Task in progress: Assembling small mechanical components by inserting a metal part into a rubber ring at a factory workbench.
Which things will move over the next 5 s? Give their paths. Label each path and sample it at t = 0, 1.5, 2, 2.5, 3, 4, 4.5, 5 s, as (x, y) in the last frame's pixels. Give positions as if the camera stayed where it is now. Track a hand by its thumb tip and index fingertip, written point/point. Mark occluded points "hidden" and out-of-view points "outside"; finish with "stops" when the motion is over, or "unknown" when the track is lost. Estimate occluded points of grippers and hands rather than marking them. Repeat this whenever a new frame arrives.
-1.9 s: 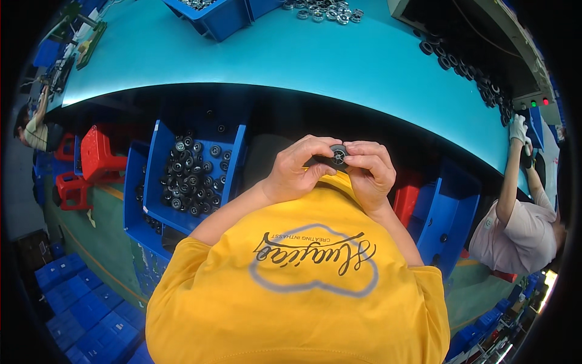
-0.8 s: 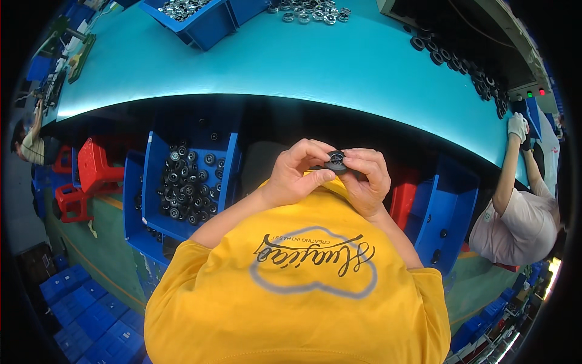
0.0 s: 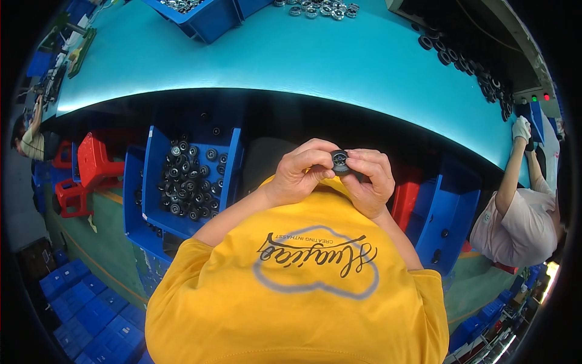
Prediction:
black rubber ring: (425, 42) (429, 42) (372, 24) (339, 24) (341, 29) (332, 33) stops
shiny metal hub: hidden (357, 5) (357, 5) (357, 5) (366, 11) (355, 26) (346, 30) (335, 35)
left hand: (333, 177)/(332, 168) (204, 154)/(201, 140) (355, 32)/(361, 25) (329, 26)/(337, 13) (332, 31)/(342, 19) (341, 50)/(336, 25) stops
right hand: (340, 170)/(348, 162) (425, 47)/(431, 47) (374, 42)/(378, 31) (372, 14)/outside (362, 14)/(358, 6) (352, 28)/(349, 23) (347, 35)/(346, 27) (337, 41)/(338, 33)

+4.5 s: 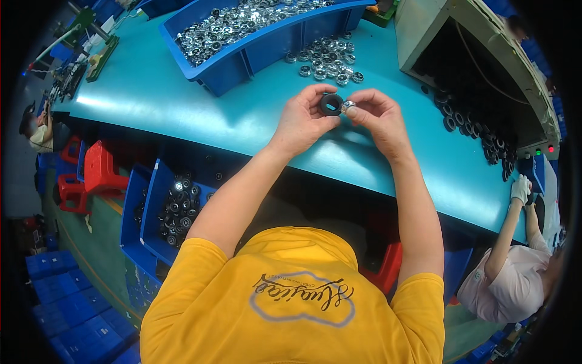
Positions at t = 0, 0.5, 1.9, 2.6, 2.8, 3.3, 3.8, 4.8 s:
shiny metal hub: (348, 106) (337, 110) (341, 107) (331, 108) (330, 107) (327, 106) hidden hidden
left hand: (340, 121)/(337, 93) (342, 122)/(340, 94) (333, 104)/(339, 89) (335, 110)/(339, 97) (329, 109)/(336, 100) (331, 107)/(335, 95) (330, 105)/(335, 96) (344, 122)/(348, 92)
right hand: (349, 112)/(350, 100) (339, 116)/(341, 106) (338, 117)/(344, 103) (343, 113)/(337, 101) (340, 115)/(334, 112) (339, 108)/(335, 106) (339, 107)/(334, 107) (346, 106)/(343, 99)

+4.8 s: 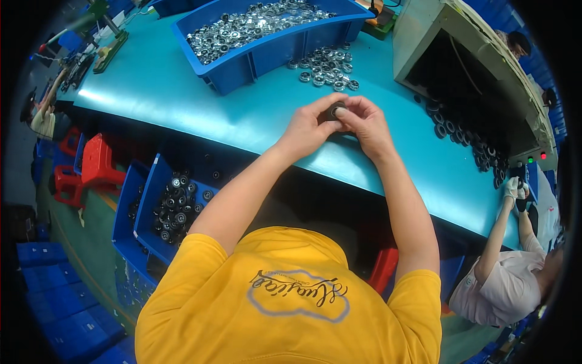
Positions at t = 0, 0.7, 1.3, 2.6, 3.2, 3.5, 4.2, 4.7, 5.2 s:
black rubber ring: (336, 112) (330, 106) (329, 106) (264, 117) hidden hidden hidden hidden hidden
black rubber ring: (440, 131) (440, 131) (440, 131) (440, 131) (440, 129) (342, 120) (307, 121) (306, 119) (320, 150)
shiny metal hub: (353, 85) (353, 85) (353, 85) (353, 85) (353, 85) (353, 85) (354, 90) (334, 110) (325, 150)
left hand: (338, 124)/(343, 97) (338, 120)/(333, 96) (337, 116)/(333, 92) (253, 115)/(276, 105) (221, 164)/(222, 146) (316, 115)/(333, 107) (291, 108)/(316, 106) (295, 115)/(312, 104) (332, 165)/(321, 138)
right hand: (340, 110)/(339, 104) (344, 107)/(337, 99) (345, 105)/(338, 97) (358, 102)/(354, 99) (431, 132)/(443, 126) (347, 137)/(353, 109) (349, 95)/(352, 84) (333, 121)/(331, 103) (326, 163)/(333, 136)

